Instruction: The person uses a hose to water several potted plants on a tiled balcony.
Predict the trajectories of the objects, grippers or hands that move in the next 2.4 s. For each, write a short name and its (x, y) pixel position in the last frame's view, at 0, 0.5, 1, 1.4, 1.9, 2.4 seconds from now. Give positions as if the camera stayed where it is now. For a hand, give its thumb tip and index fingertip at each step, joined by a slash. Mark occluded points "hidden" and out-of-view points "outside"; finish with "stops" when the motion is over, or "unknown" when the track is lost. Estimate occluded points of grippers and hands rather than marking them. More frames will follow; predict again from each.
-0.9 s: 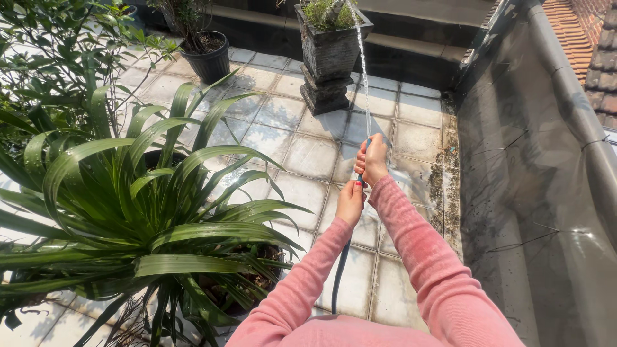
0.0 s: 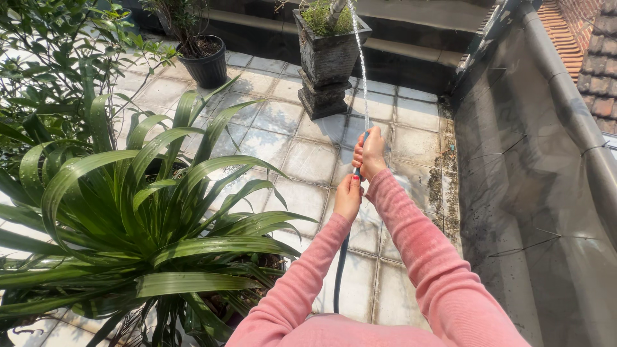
left hand: (356, 176)/(364, 181) (359, 169)/(367, 174) (361, 165)/(369, 171) (361, 162)/(369, 168) (363, 159)/(372, 163) (370, 157)/(377, 159)
right hand: (370, 130)/(365, 142) (374, 122)/(368, 134) (376, 116)/(370, 130) (376, 114)/(371, 127) (385, 110)/(377, 123) (396, 109)/(388, 122)

